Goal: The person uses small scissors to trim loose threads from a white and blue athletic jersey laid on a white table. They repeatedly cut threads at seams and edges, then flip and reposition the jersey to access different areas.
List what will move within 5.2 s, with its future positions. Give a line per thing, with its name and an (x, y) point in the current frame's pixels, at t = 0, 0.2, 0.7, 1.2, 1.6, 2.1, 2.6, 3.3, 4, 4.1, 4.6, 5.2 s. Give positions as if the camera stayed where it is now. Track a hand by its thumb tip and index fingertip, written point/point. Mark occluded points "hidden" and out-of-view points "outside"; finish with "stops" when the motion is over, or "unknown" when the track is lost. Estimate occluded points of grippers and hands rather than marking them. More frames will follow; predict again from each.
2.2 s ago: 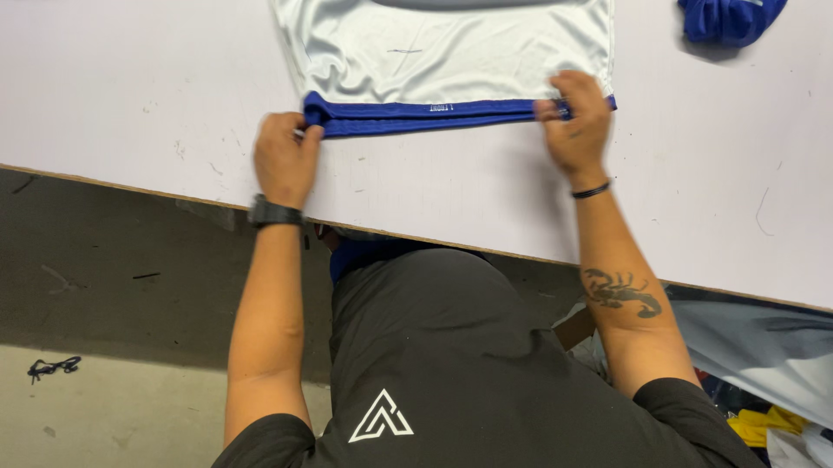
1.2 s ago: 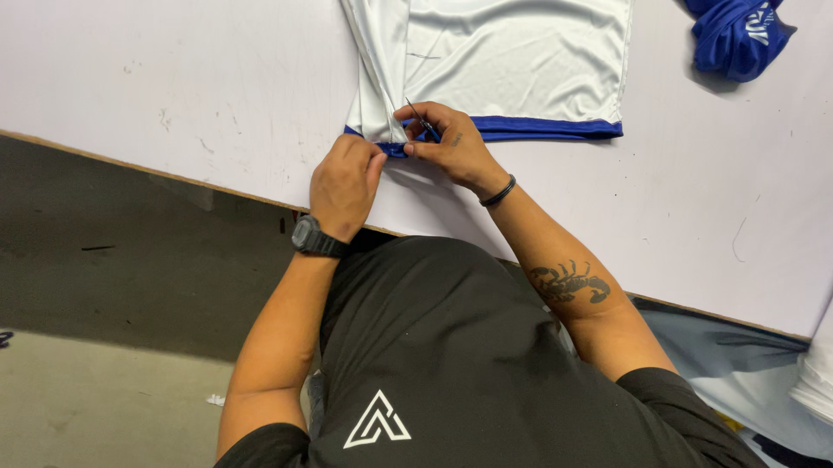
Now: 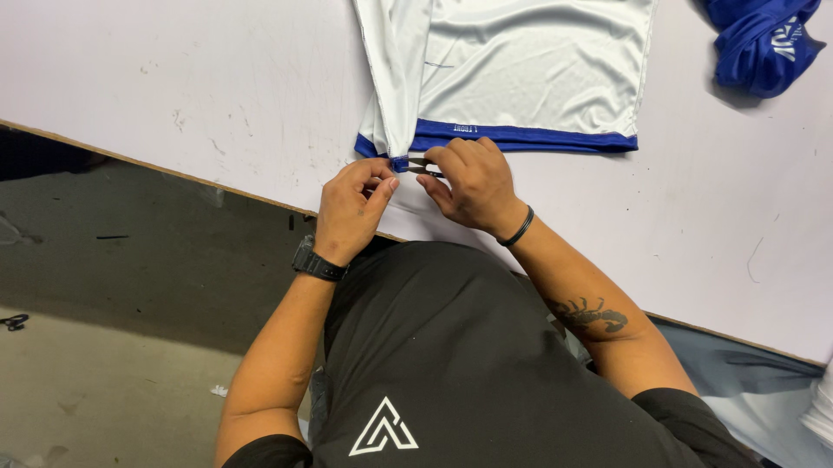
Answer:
blue jersey with white inside: (505, 72) (505, 66) (503, 69) (488, 64) (465, 55) (497, 80) (505, 84) (463, 88) (474, 48) (472, 37) (521, 107) (458, 86)
small blue thread snips: (427, 166) (412, 165) (413, 164) (690, 148) (630, 155) (736, 139) (722, 135) (729, 157) (669, 203) (667, 190) outside (683, 210)
left hand: (393, 180)/(389, 177) (394, 180)/(390, 177) (363, 179)/(359, 167) (378, 191)/(370, 154) (315, 116)/(319, 109) (275, 81)/(329, 112) (341, 137)/(364, 97) (236, 117)/(241, 86) (395, 198)/(403, 182) (497, 221)/(517, 197) outside outside
right hand: (420, 177)/(428, 158) (412, 176)/(418, 159) (420, 174)/(426, 159) (673, 141)/(680, 125) (620, 141)/(637, 134) (726, 120)/(707, 122) (714, 122)/(708, 105) (720, 157)/(720, 113) (632, 199)/(652, 168) (623, 191)/(641, 159) (812, 302)/outside (665, 201)/(708, 189)

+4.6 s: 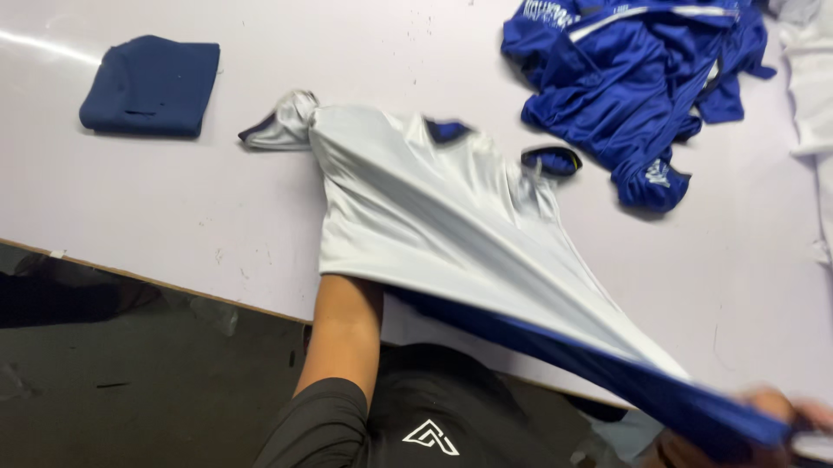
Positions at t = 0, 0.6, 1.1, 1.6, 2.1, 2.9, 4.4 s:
blue jersey with white inside: (469, 241) (421, 230) (423, 224) (433, 237) (423, 234) (386, 230) (432, 244)
small blue thread snips: (810, 436) (630, 313) (624, 330) stops
left hand: (408, 154)/(400, 145) (406, 145)/(400, 137) (419, 160)/(413, 152) (431, 166)/(424, 159) (409, 161)/(403, 157) (375, 123)/(375, 120) (234, 61)/(260, 33)
right hand: (758, 385)/(770, 373) (612, 308)/(644, 294) (394, 298)/(390, 284) (546, 244)/(540, 239) (610, 415)/(612, 404) (525, 228)/(527, 191) (575, 181)/(567, 142)

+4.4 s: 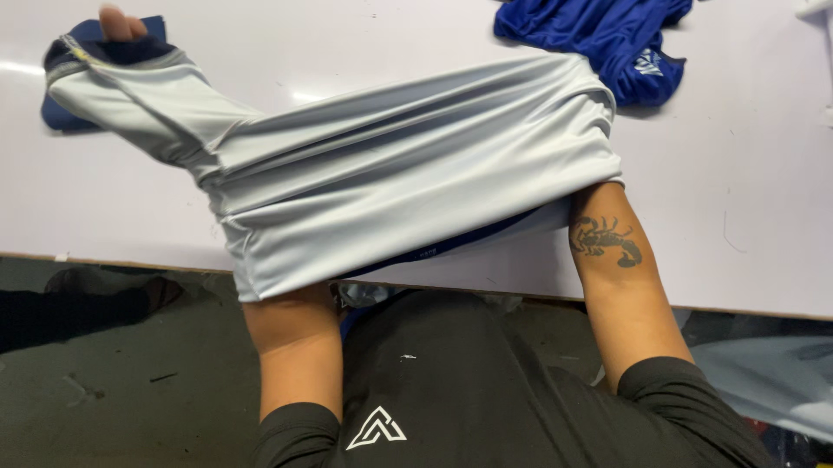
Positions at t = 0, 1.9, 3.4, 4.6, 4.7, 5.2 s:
blue jersey with white inside: (397, 175) (386, 3) (438, 207) (420, 125) stops
left hand: (134, 7)/outside (192, 138)/(197, 132) (319, 133)/(319, 139) (284, 175)/(253, 142) (261, 207)/(230, 181) (341, 200)/(325, 174)
right hand: (534, 80)/(522, 40) outside (525, 76)/(532, 67) (618, 158)/(621, 137) (636, 196)/(636, 189) (623, 240)/(629, 235)

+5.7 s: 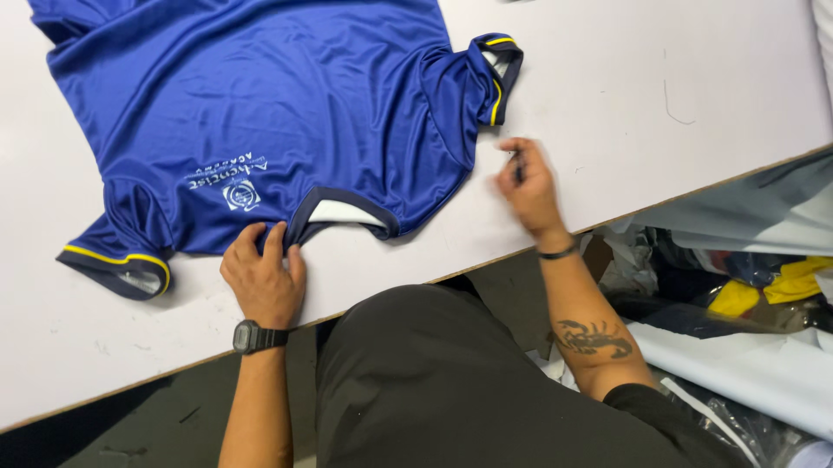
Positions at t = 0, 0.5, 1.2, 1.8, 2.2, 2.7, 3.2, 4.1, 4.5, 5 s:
blue jersey with white inside: (273, 117) (272, 125) (276, 168) (307, 165) (303, 161) (312, 146) (322, 152) (299, 149) (301, 136) (298, 149)
small blue thread snips: (518, 166) (489, 143) (487, 229) (434, 193) (389, 241) (410, 229) (393, 214) (293, 255) (296, 252) (295, 236)
left hand: (293, 249)/(281, 223) (243, 282)/(231, 261) (119, 265)/(95, 263) (134, 235)/(124, 218) (135, 204)/(121, 205) (82, 296)/(95, 315) (229, 250)/(224, 258) (233, 218)/(248, 241) (252, 216)/(273, 236) (234, 254)/(225, 248)
right hand: (494, 169)/(498, 145) (474, 162)/(487, 125) (459, 230)/(461, 204) (423, 183)/(427, 153) (380, 244)/(374, 222) (403, 235)/(397, 219) (394, 215)/(392, 213) (298, 274)/(274, 224) (284, 268)/(280, 257) (292, 253)/(302, 248)

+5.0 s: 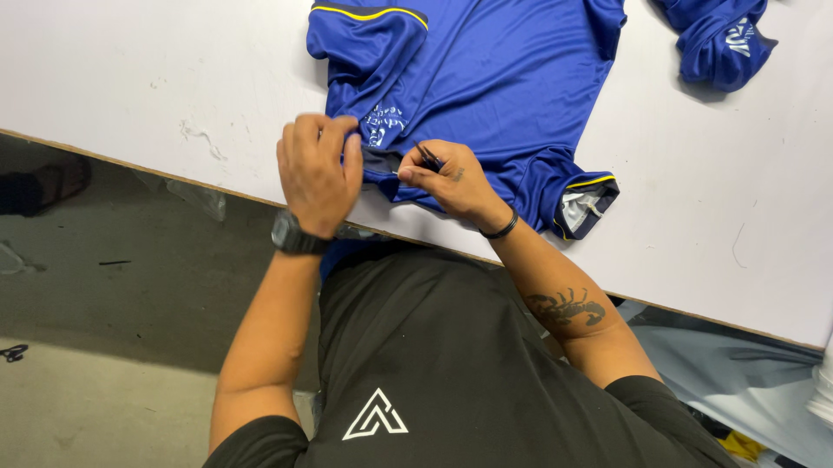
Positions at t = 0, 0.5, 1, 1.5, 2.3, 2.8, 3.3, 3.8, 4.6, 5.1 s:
blue jersey with white inside: (475, 91) (477, 101) (478, 102) (477, 104) (479, 102) (468, 101) (454, 115) outside hidden hidden
small blue thread snips: (428, 159) (415, 155) (401, 177) (412, 174) (408, 180) (521, 171) (475, 245) (477, 241) (482, 235) (554, 222)
left hand: (362, 140)/(355, 130) (361, 174)/(359, 169) (364, 179)/(365, 170) (369, 179)/(368, 169) (367, 178)/(367, 171) (267, 203)/(233, 188) (330, 225)/(351, 206) (396, 97)/(381, 107) (510, 210)/(504, 204) (487, 262)/(482, 252)
right hand: (399, 174)/(406, 175) (420, 164)/(409, 148) (398, 193)/(405, 168) (417, 189)/(422, 166) (409, 192)/(410, 172) (488, 200)/(506, 151) (458, 267)/(455, 259) outside (468, 249)/(473, 187) (562, 242)/(526, 216)

